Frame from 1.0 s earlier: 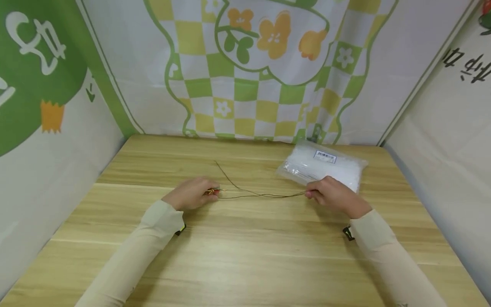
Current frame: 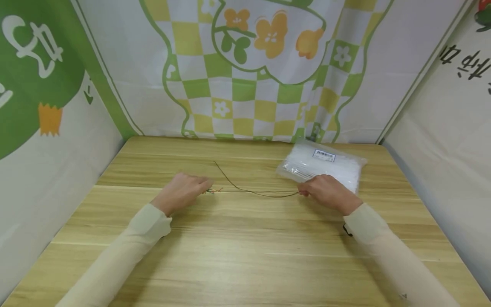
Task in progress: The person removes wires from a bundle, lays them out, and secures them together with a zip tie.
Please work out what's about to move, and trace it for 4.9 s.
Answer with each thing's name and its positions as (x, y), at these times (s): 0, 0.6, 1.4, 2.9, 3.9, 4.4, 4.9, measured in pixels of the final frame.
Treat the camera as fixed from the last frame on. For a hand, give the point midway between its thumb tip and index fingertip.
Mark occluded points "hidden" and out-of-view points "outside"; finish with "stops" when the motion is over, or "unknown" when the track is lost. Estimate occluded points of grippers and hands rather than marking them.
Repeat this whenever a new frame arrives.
bundle of colored wires: (207, 190) (203, 190) (199, 184) (227, 195) (244, 197) (237, 201) (243, 200)
left hand: (195, 185) (193, 184) (196, 184) (223, 196) (236, 201) (229, 205) (235, 205)
right hand: (299, 193) (295, 195) (288, 191) (255, 195) (249, 199) (262, 197) (259, 198)

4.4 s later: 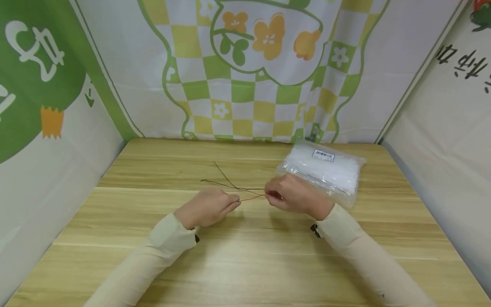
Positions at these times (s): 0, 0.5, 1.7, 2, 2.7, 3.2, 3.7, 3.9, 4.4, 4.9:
bundle of colored wires: (237, 201) (242, 200) (211, 196) (200, 198) (195, 194) (183, 199) (205, 202) (206, 200) (208, 197) (206, 192)
left hand: (229, 206) (235, 206) (203, 202) (195, 204) (188, 200) (188, 204) (206, 205) (205, 205) (201, 199) (196, 190)
right hand: (261, 197) (258, 198) (289, 188) (295, 187) (297, 195) (300, 198) (296, 201) (295, 202) (298, 196) (299, 192)

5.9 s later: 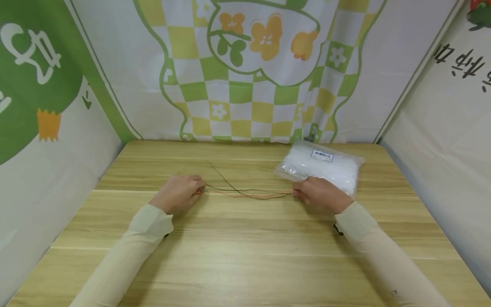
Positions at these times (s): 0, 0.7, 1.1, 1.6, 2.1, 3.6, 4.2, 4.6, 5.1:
bundle of colored wires: (199, 192) (205, 190) (217, 195) (235, 197) (242, 199) (231, 191) (208, 194) (208, 195) (208, 203)
left hand: (198, 191) (200, 194) (211, 195) (228, 198) (237, 201) (224, 195) (207, 200) (203, 202) (202, 207)
right hand: (290, 195) (287, 194) (267, 197) (250, 200) (254, 197) (271, 191) (290, 190) (295, 192) (293, 193)

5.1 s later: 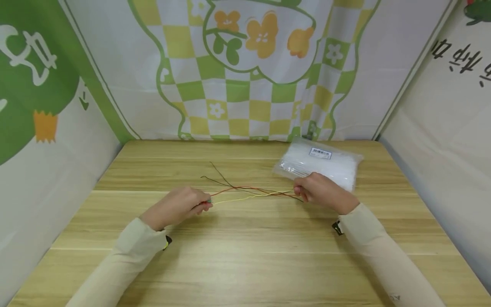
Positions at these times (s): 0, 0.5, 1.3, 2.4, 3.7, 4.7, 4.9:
bundle of colored wires: (206, 202) (199, 197) (197, 194) hidden (238, 199) (245, 203) (235, 197)
yellow wire: (252, 197) (248, 194) (248, 194) (248, 188) stops
left hand: (200, 207) (191, 198) (193, 197) (194, 192) (231, 201) (236, 206) (231, 204)
right hand: (291, 192) (287, 193) (288, 195) (281, 190) (245, 200) (251, 201) (261, 195)

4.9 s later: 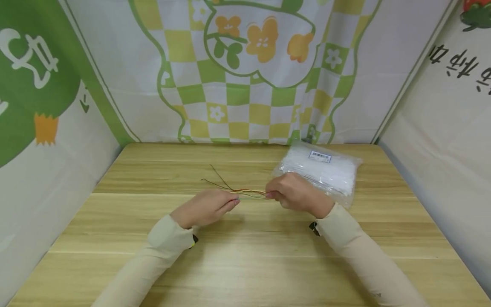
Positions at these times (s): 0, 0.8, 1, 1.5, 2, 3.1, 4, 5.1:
bundle of colored wires: (236, 200) (209, 198) (205, 197) (200, 195) (187, 195) hidden hidden (178, 190)
left hand: (231, 207) (201, 203) (198, 201) (193, 202) (194, 201) (188, 197) (194, 192) (181, 192)
right hand: (261, 198) (287, 191) (292, 190) (299, 194) (303, 194) (300, 194) (302, 195) (293, 196)

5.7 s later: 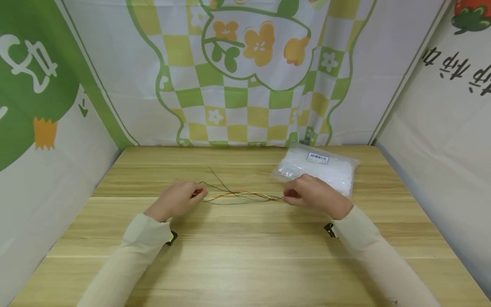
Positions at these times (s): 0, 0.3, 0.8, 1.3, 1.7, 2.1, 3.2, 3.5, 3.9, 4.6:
bundle of colored wires: (196, 194) (210, 195) (236, 195) (244, 194) (244, 196) (238, 193) hidden hidden (201, 186) (199, 187)
brown wire: hidden hidden hidden hidden (251, 194) (251, 191) (251, 182) (251, 183) (250, 187) (252, 191)
left hand: (197, 196) (210, 199) (234, 198) (236, 200) (240, 200) (231, 198) (207, 189) (204, 191) stops
right hand: (280, 200) (264, 200) (242, 196) (248, 193) (249, 196) (255, 193) (278, 182) (282, 183) (286, 186) (290, 185)

